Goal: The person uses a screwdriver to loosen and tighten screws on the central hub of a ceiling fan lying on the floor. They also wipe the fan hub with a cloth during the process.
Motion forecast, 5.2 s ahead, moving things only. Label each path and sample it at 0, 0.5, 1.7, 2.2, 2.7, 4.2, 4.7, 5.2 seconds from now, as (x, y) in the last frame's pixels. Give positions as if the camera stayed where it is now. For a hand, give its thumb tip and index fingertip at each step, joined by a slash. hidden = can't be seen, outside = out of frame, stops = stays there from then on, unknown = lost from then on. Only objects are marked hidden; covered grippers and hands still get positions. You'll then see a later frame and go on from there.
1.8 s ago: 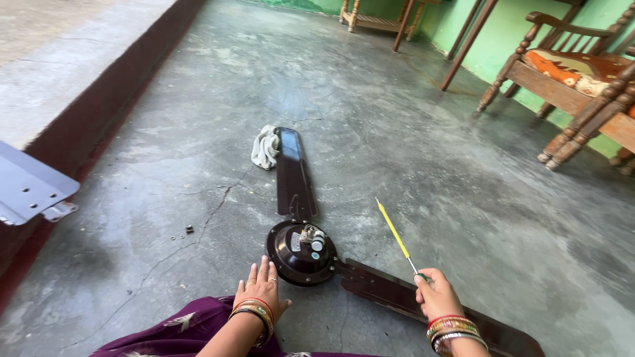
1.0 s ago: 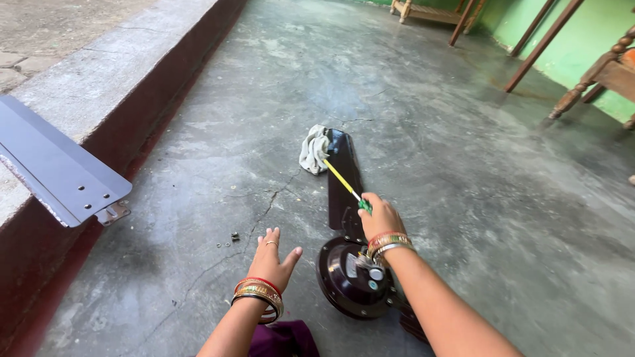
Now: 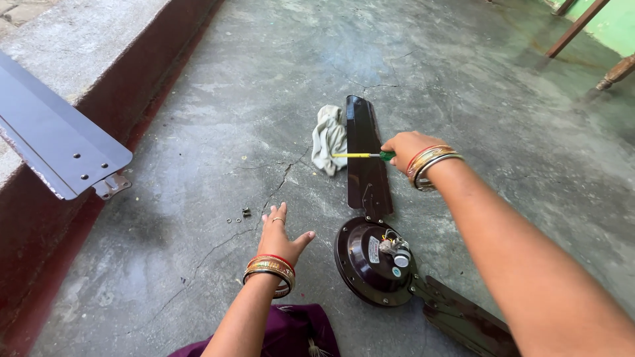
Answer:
yellow screwdriver with green handle: (369, 156) (370, 201) (359, 302) (356, 351) stops
white cloth: (329, 140) (327, 188) (267, 250) (323, 269) (397, 323) (422, 294) (473, 291) (441, 305)
dark brown ceiling fan: (376, 261) (376, 261) (376, 261) (376, 261) (376, 261) (371, 287) stops
left hand: (314, 237)/(281, 204) (317, 255)/(290, 219) (264, 241)/(253, 241) (303, 270)/(306, 260) (347, 266)/(341, 263) (344, 291)/(328, 273) stops
right hand: (393, 163)/(383, 150) (400, 204)/(390, 193) (422, 347)/(403, 317) (400, 322)/(394, 298) (426, 293)/(432, 299) (447, 289)/(473, 256) (512, 291)/(580, 278) (393, 321)/(410, 299)

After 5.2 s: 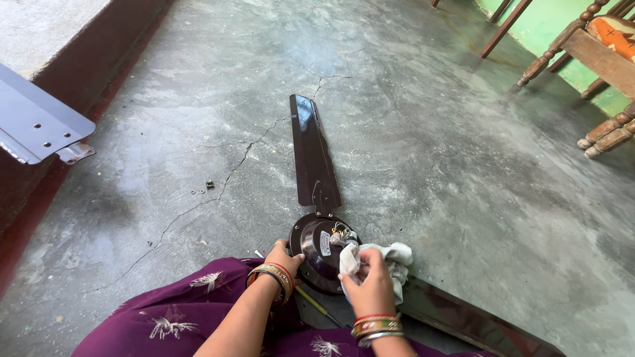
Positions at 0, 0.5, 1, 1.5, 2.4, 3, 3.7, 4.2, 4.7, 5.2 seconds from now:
white cloth: (387, 264) (382, 275) (385, 275) (385, 280) (382, 278) (355, 290) (357, 209) (353, 207) (357, 204) (352, 209)
right hand: (343, 272)/(357, 253) (340, 288)/(342, 259) (340, 297)/(348, 258) (340, 305)/(347, 261) (318, 276)/(329, 229) (367, 260)/(367, 252) (313, 228)/(312, 219) (325, 234)/(321, 231) (323, 229)/(321, 225) (354, 218)/(351, 214)

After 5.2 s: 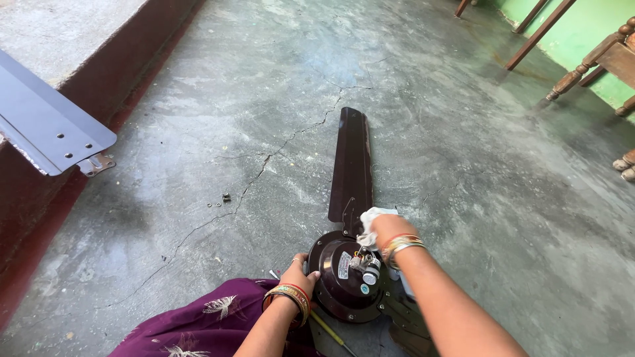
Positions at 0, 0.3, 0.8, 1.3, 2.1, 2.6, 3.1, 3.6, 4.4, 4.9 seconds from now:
yellow screwdriver with green handle: (324, 326) (324, 326) (321, 310) (330, 301) (436, 240) (428, 240) (425, 230) (406, 227) (394, 224) (384, 216)
white cloth: (374, 224) (396, 239) (402, 247) stops
dark brown ceiling fan: (348, 276) (351, 273) (363, 280) (363, 280) (363, 280) (363, 280) (353, 271) stops
left hand: (317, 274)/(307, 257) (320, 266)/(306, 249) (314, 272)/(304, 263) (295, 243)/(290, 230) (332, 221)/(335, 210) (318, 241)/(314, 224) (314, 262)/(304, 243) (317, 263)/(311, 246) stops
right hand: (376, 234)/(373, 229) (422, 250)/(416, 233) (338, 326)/(338, 332) (349, 319)/(356, 317) (481, 250)/(522, 226) (533, 228)/(493, 233) (494, 214)/(475, 219) (464, 208)/(449, 213) (445, 200)/(433, 206) (424, 194)/(422, 193)

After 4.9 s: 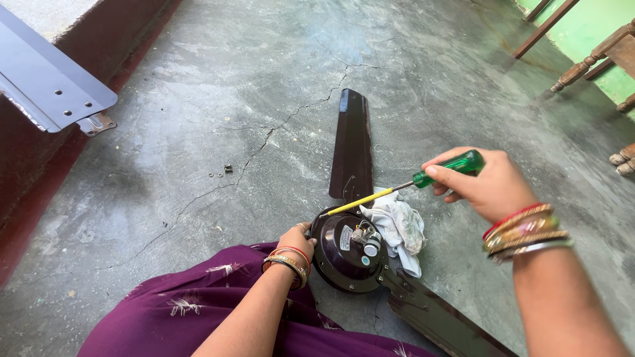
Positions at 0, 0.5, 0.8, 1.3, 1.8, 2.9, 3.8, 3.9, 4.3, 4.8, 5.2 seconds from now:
yellow screwdriver with green handle: (393, 189) (392, 190) (386, 186) (385, 183) (392, 189) (385, 193) (384, 183) (386, 183) (388, 183) (383, 179) (388, 182)
right hand: (433, 170)/(431, 170) (429, 179)/(436, 172) (417, 174)/(425, 163) (421, 168)/(426, 159) (426, 180)/(434, 172) (401, 197)/(406, 186) (419, 172)/(416, 169) (422, 166)/(411, 167) (408, 178)/(428, 168) (402, 176)/(421, 160) (404, 182)/(433, 167)

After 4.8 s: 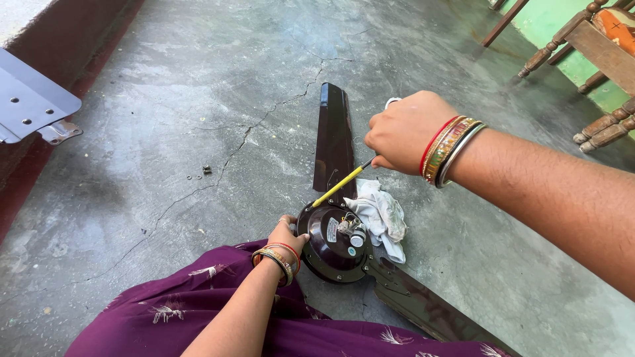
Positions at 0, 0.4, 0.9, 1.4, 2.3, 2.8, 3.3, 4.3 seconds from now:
yellow screwdriver with green handle: (358, 171) (363, 174) (360, 170) (362, 167) (356, 170) (378, 173) (374, 175) (369, 171)
right hand: (376, 167)/(394, 150) (379, 173)/(406, 157) (380, 166)/(408, 151) (382, 157)/(387, 148) (386, 159)/(378, 154) (405, 172)/(400, 162) (400, 172)/(396, 165) (392, 167)/(390, 160)

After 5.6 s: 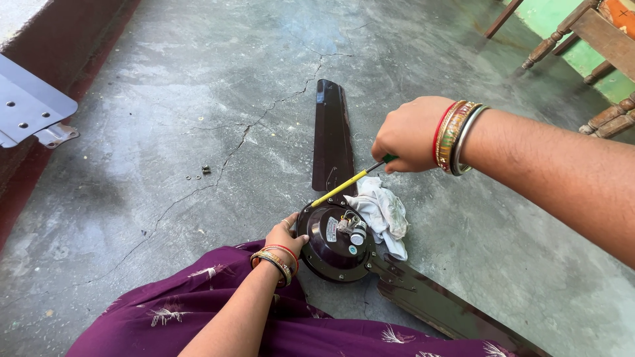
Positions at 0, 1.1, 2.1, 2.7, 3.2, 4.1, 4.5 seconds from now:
yellow screwdriver with green handle: (361, 175) (367, 171) (362, 169) (349, 172) (345, 171) (350, 172) (345, 174)
left hand: (307, 238)/(296, 212) (310, 239)/(296, 222) stops
right hand: (390, 173)/(386, 163) (400, 165)/(397, 154) (383, 168)/(408, 146) (364, 165)/(381, 150) (359, 165)/(378, 149) (372, 167)/(390, 146) (369, 147)/(378, 146)

